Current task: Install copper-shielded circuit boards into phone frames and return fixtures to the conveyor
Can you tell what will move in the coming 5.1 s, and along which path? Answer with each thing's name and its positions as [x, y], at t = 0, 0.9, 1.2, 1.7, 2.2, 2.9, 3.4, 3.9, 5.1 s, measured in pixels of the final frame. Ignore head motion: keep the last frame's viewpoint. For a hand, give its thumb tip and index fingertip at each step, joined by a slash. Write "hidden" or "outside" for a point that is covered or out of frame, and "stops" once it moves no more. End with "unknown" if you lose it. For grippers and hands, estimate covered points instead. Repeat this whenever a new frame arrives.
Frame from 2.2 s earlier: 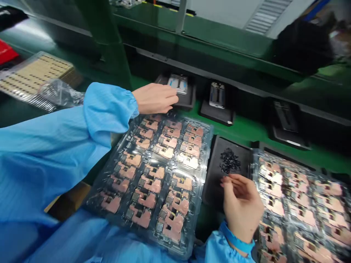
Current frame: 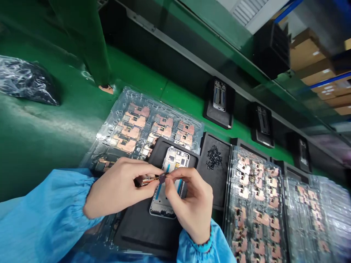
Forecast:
copper-shielded circuit board: [152, 179] [149, 185] [151, 185] [151, 191] [153, 193] [161, 195] [228, 182] [241, 169] [179, 159]
left hand: [156, 178]/[167, 175] [156, 182]/[166, 182] [156, 182]/[165, 181] [154, 191]/[162, 190] [155, 197]/[158, 195] [164, 193]/[157, 187] [222, 180]/[201, 168] [173, 188]/[181, 181] [169, 224]/[186, 228]
right hand: [169, 178]/[170, 178] [167, 179]/[166, 182] [167, 180]/[166, 183] [164, 184]/[165, 189] [161, 182]/[164, 191] [184, 192]/[171, 174] [239, 187]/[218, 166] [245, 176]/[239, 160] [178, 162]/[171, 155]

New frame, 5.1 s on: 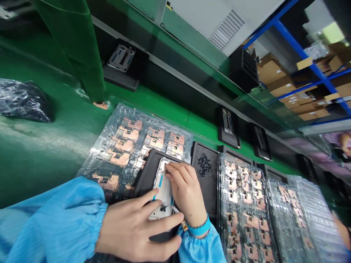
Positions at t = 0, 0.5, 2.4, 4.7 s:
black foam fixture with phone frame: [157, 201] [157, 201] [196, 103] [216, 119]
black foam fixture with phone frame: [124, 64] [124, 64] [124, 64] [171, 205]
copper-shielded circuit board: [171, 169] [172, 170] [197, 89] hidden
left hand: [163, 236]/[180, 238] [160, 227]/[178, 231] [187, 93]/[178, 89] outside/[133, 248]
right hand: [170, 172]/[163, 166] [175, 177]/[164, 166] [208, 189]/[203, 189] [218, 186]/[227, 191]

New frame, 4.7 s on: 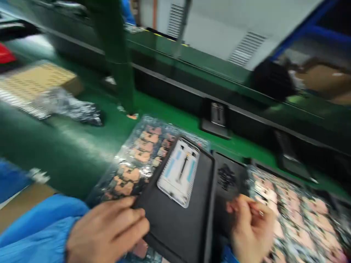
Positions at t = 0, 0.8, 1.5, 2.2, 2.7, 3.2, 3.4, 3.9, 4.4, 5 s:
black foam fixture with phone frame: [178, 196] [173, 204] stops
copper-shielded circuit board: hidden [146, 137] [180, 171] [178, 175] [175, 184] [176, 186] [176, 185] [196, 178] [237, 167] [182, 163]
left hand: [125, 241]/[141, 233] [150, 146]/[154, 146] [179, 172]/[182, 167] [178, 177]/[186, 176] [174, 178]/[184, 173] [174, 179]/[184, 174] [174, 178]/[184, 171] [190, 168]/[172, 165] [180, 186]/[184, 171] [171, 232]/[197, 241]
right hand: [236, 194]/[250, 203] [233, 210]/[247, 221] [197, 173]/[203, 177] [192, 176]/[192, 178] [185, 179]/[184, 189] [184, 180]/[183, 190] [183, 179]/[183, 190] [193, 192]/[205, 172] [253, 171]/[239, 163] [182, 171]/[180, 162]

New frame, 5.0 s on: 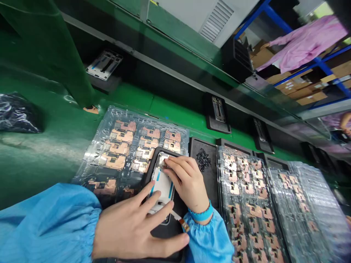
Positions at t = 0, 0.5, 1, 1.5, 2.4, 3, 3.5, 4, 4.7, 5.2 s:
black foam fixture with phone frame: [160, 201] [160, 201] [160, 201] [160, 201] [177, 201] [193, 101] [195, 112] stops
copper-shielded circuit board: [167, 162] [166, 162] [167, 163] [169, 164] [193, 159] [197, 86] [195, 98] stops
copper-shielded circuit board: hidden hidden hidden hidden hidden hidden hidden [149, 157] [152, 189] [150, 191]
left hand: [163, 233]/[188, 236] [164, 236]/[187, 234] [163, 228]/[183, 223] [164, 220]/[167, 192] [159, 165]/[151, 164] [181, 91]/[175, 94] [177, 101]/[170, 101] [148, 156]/[144, 154] [152, 185]/[159, 165] [147, 188]/[162, 168]
right hand: [167, 169]/[164, 161] [163, 168]/[161, 160] [166, 168]/[160, 162] [182, 172]/[167, 160] [208, 196]/[205, 179] [204, 174]/[203, 178] [207, 174]/[202, 178] [203, 179]/[198, 184] [165, 183]/[164, 187] [160, 185]/[164, 184]

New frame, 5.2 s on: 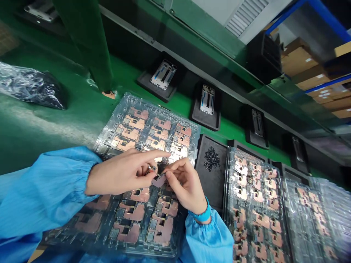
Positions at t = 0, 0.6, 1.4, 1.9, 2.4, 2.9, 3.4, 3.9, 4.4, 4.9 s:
black foam fixture with phone frame: [162, 78] [162, 78] [162, 78] [162, 78] [162, 78] [192, 88] [154, 162] [141, 189] stops
copper-shielded circuit board: [157, 176] [160, 185] [162, 183] [223, 182] [243, 175] [239, 170] [243, 170] [226, 168] [144, 155] [143, 152]
left hand: [155, 173]/[170, 157] [160, 176]/[170, 156] [159, 176]/[170, 155] [216, 176]/[210, 153] [168, 98]/[167, 93] [172, 95]/[170, 92] [111, 210]/[120, 209] [127, 206]/[133, 190] [136, 210]/[157, 215] [139, 230]/[157, 224]
right hand: [168, 172]/[171, 173] [173, 178]/[177, 175] [174, 174]/[175, 171] [215, 193]/[213, 170] [247, 185]/[239, 172] [245, 181]/[239, 163] [250, 178]/[248, 164] [234, 174]/[226, 160] [153, 164]/[143, 154] [142, 161]/[134, 152]

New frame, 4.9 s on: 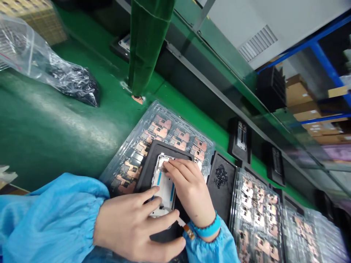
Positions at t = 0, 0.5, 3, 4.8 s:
black foam fixture with phone frame: [161, 197] [161, 197] hidden [233, 124]
copper-shielded circuit board: [170, 164] [167, 164] hidden [239, 115]
right hand: [168, 172]/[160, 162] [165, 171]/[160, 162] [224, 195]/[217, 193] [224, 195]/[227, 199]

